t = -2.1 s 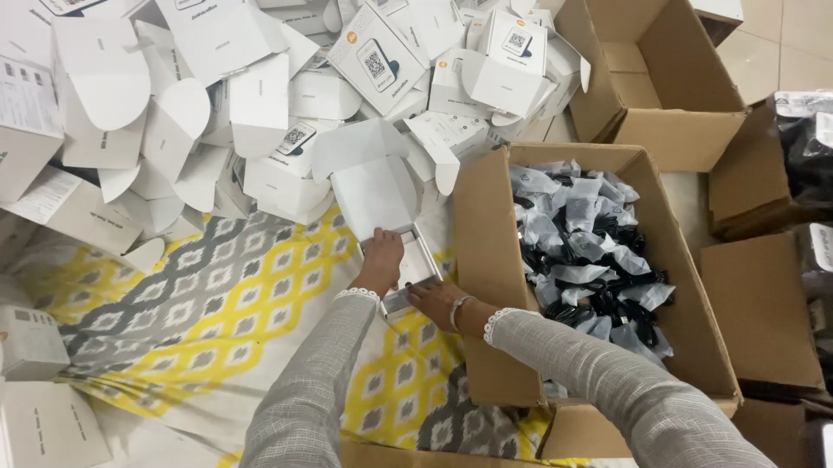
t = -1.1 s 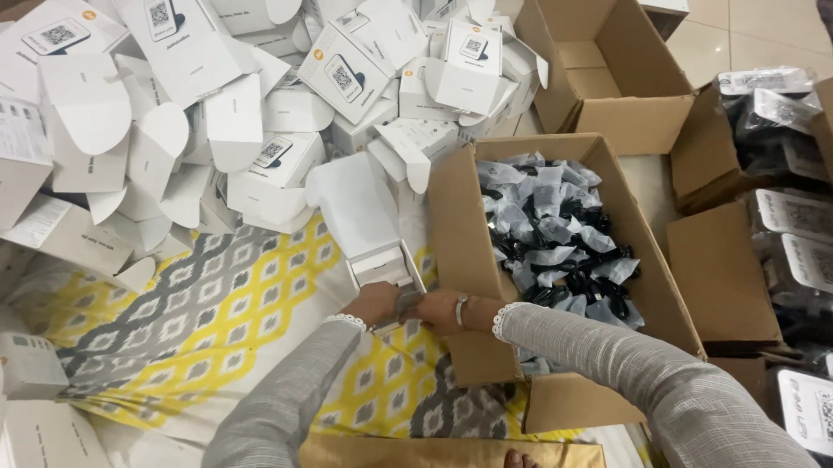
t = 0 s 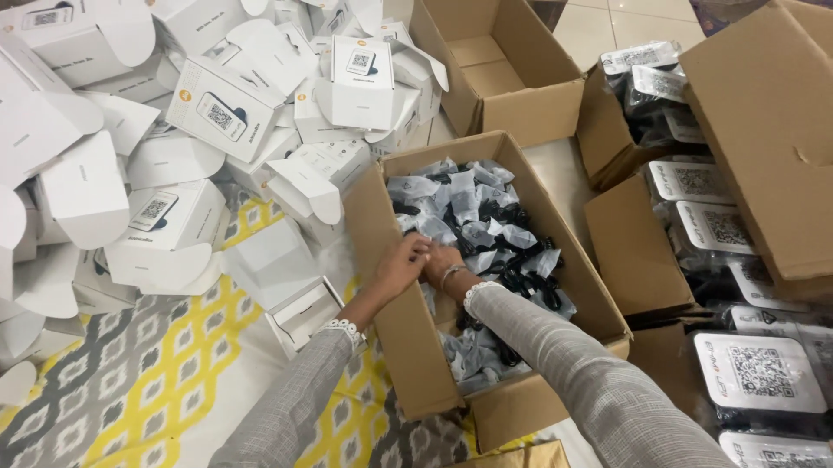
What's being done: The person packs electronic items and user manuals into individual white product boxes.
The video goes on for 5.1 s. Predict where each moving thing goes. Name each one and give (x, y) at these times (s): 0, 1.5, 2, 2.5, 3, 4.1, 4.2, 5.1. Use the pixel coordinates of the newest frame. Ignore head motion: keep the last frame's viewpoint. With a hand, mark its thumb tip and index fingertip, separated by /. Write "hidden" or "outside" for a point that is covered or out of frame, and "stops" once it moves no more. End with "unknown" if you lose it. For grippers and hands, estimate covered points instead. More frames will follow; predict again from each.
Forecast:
power adapter in translucent wrap: hidden (283, 287) (290, 284) (302, 298) (302, 309) (318, 318) stops
left hand: (426, 255)/(427, 242) (265, 271)/(266, 278) (271, 264)/(274, 271) (279, 277)/(275, 271) (292, 290)/(303, 292) (305, 321)/(302, 312) stops
right hand: (419, 269)/(419, 254) (297, 317)/(299, 281) (310, 309)/(310, 275) (308, 321)/(288, 289) (307, 333)/(285, 303) (329, 328)/(315, 302) stops

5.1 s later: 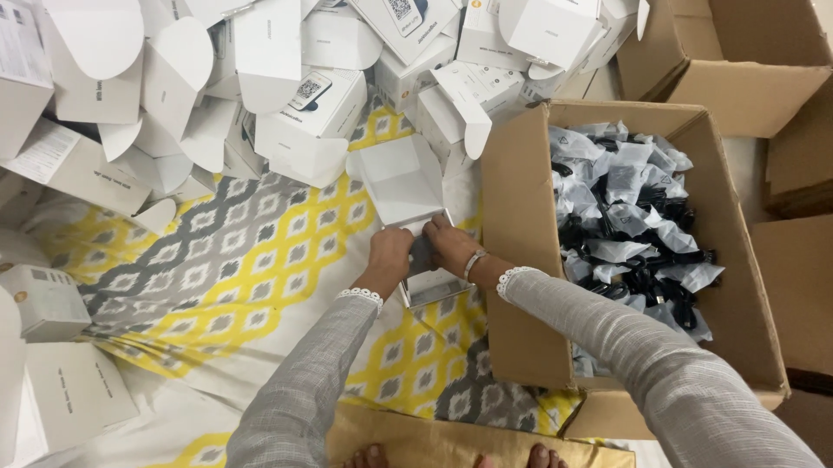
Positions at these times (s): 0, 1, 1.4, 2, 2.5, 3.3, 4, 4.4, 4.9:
white product box with hinged lid: (427, 260) (431, 259) (431, 255) (434, 259) (430, 251) (420, 252) (421, 280) (409, 259) (415, 264)
left hand: (406, 247)/(408, 247) (414, 269)/(402, 250) (417, 282)/(399, 250) (405, 253)/(386, 238) (399, 229)/(384, 220) (341, 198)/(379, 214) (395, 214)/(393, 219) (352, 204)/(360, 202) (352, 200)/(380, 212)
right hand: (432, 263)/(426, 237) (453, 266)/(446, 250) (458, 282)/(457, 258) (447, 233)/(448, 224) (434, 223)/(444, 203) (428, 261)/(420, 222) (440, 287)/(436, 243) (431, 265)/(432, 231) (461, 274)/(472, 271)

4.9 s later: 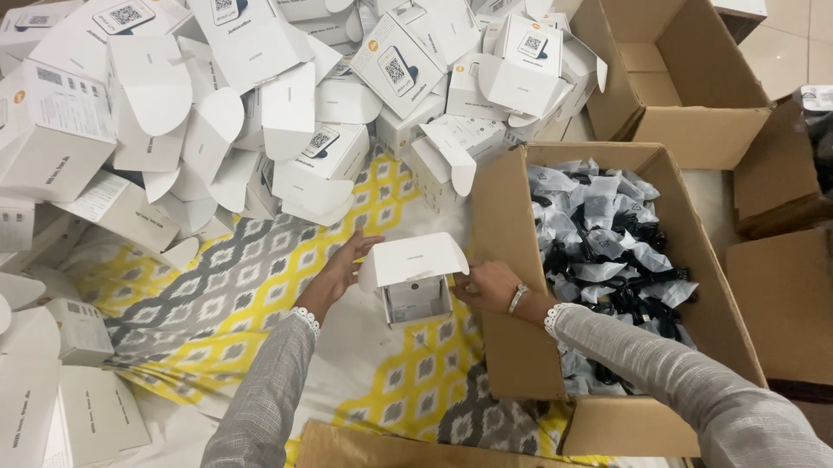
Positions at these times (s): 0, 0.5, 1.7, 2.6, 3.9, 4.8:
white product box with hinged lid: (414, 279) (414, 280) (417, 275) (411, 275) outside outside
left hand: (357, 227)/(382, 238) (375, 238)/(377, 245) (396, 268)/(397, 279) (410, 296)/(378, 258) outside (89, 372)/(61, 350)
right hand: (456, 290)/(466, 287) (469, 304)/(452, 281) (440, 273)/(445, 285) (426, 308)/(425, 277) outside (214, 304)/(219, 280)

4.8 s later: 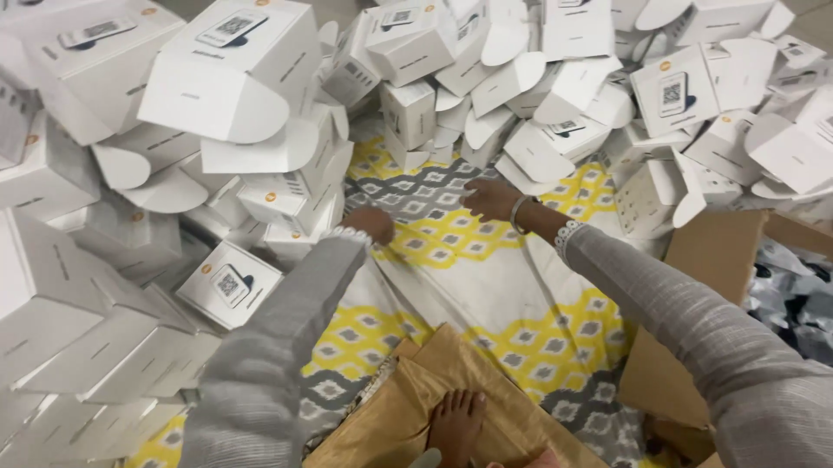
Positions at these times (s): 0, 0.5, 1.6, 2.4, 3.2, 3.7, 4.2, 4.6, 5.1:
white product box with hinged lid: hidden (640, 201) (648, 212) (638, 229) (620, 258) (615, 255) (598, 258) (599, 268) (581, 277)
left hand: (374, 199)/(370, 176) (642, 185)/(629, 179) (596, 224)/(574, 210) (611, 198)/(599, 204) (606, 213)/(597, 221) (608, 161)/(583, 144) (580, 263)/(591, 243) (577, 280)/(587, 252) (562, 298)/(564, 298)
right hand: (461, 201)/(463, 190) (636, 213)/(636, 210) (688, 211)/(680, 200) (625, 265)/(632, 228) (606, 295)/(601, 267) (606, 306)/(577, 291) (595, 302)/(570, 290) (596, 312)/(578, 300) (573, 318)/(564, 313)

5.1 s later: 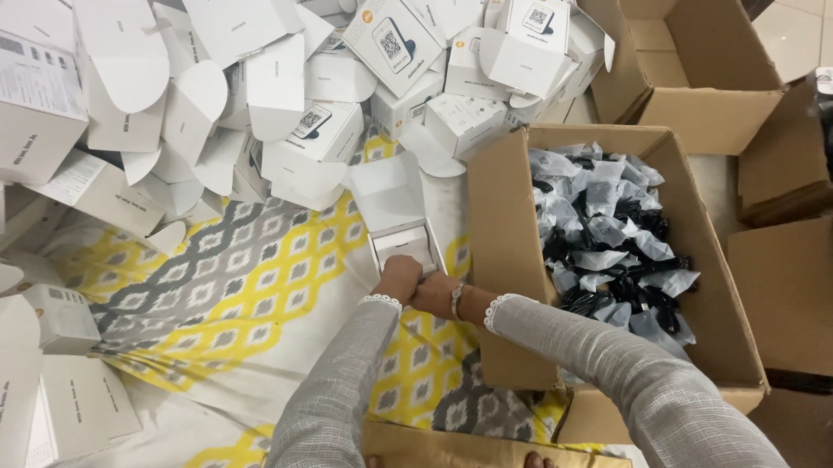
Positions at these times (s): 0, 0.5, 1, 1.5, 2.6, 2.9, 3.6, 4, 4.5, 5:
white product box with hinged lid: (407, 257) (422, 275) stops
coiled black cable: hidden hidden hidden (547, 218) (507, 216) (505, 214) (466, 241) (427, 248) (396, 232) (421, 273)
power adapter in translucent wrap: hidden hidden hidden hidden hidden hidden (523, 192) (455, 225) (445, 211) (427, 240)
left hand: (408, 279)/(410, 277) (433, 231)/(429, 227) (565, 232)/(558, 213) (553, 204)/(529, 198) (516, 195)/(518, 194) (515, 195)/(514, 195) (471, 221)/(473, 222) (428, 229)/(429, 231) (400, 214)/(398, 220) (418, 274)/(417, 256)
right hand: (421, 302)/(411, 302) (448, 246)/(451, 238) (565, 228)/(576, 217) (544, 228)/(561, 211) (529, 208)/(539, 191) (521, 239)/(524, 230) (511, 198)/(534, 186) (450, 243)/(462, 222) (452, 226)/(447, 209) (428, 241)/(420, 228)

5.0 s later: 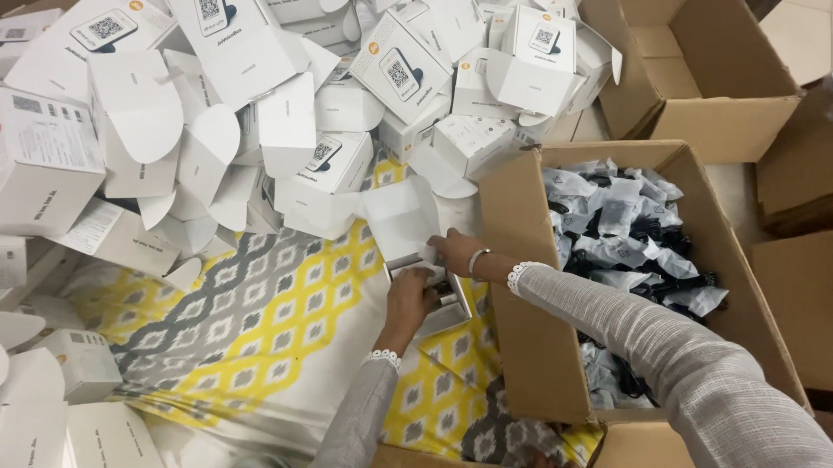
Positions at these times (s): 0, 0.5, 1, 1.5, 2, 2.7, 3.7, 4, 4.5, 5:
power adapter in translucent wrap: (439, 255) (423, 269) (433, 266) (445, 287) (442, 272) (432, 289) (426, 287) stops
left hand: (432, 291)/(431, 273) (414, 260)/(413, 254) (441, 254)/(436, 250) (433, 263)/(433, 256) (421, 265)/(436, 271) (414, 297)/(417, 294) (414, 307)/(412, 291) (411, 301)/(409, 287) stops
right hand: (441, 256)/(431, 243) (428, 278)/(414, 260) (438, 290)/(427, 249) (457, 315)/(438, 259) (446, 280)/(446, 264) (443, 295)/(428, 275) (437, 292)/(427, 266) (436, 292)/(426, 268) (436, 291)/(427, 270) (431, 283)/(417, 275)

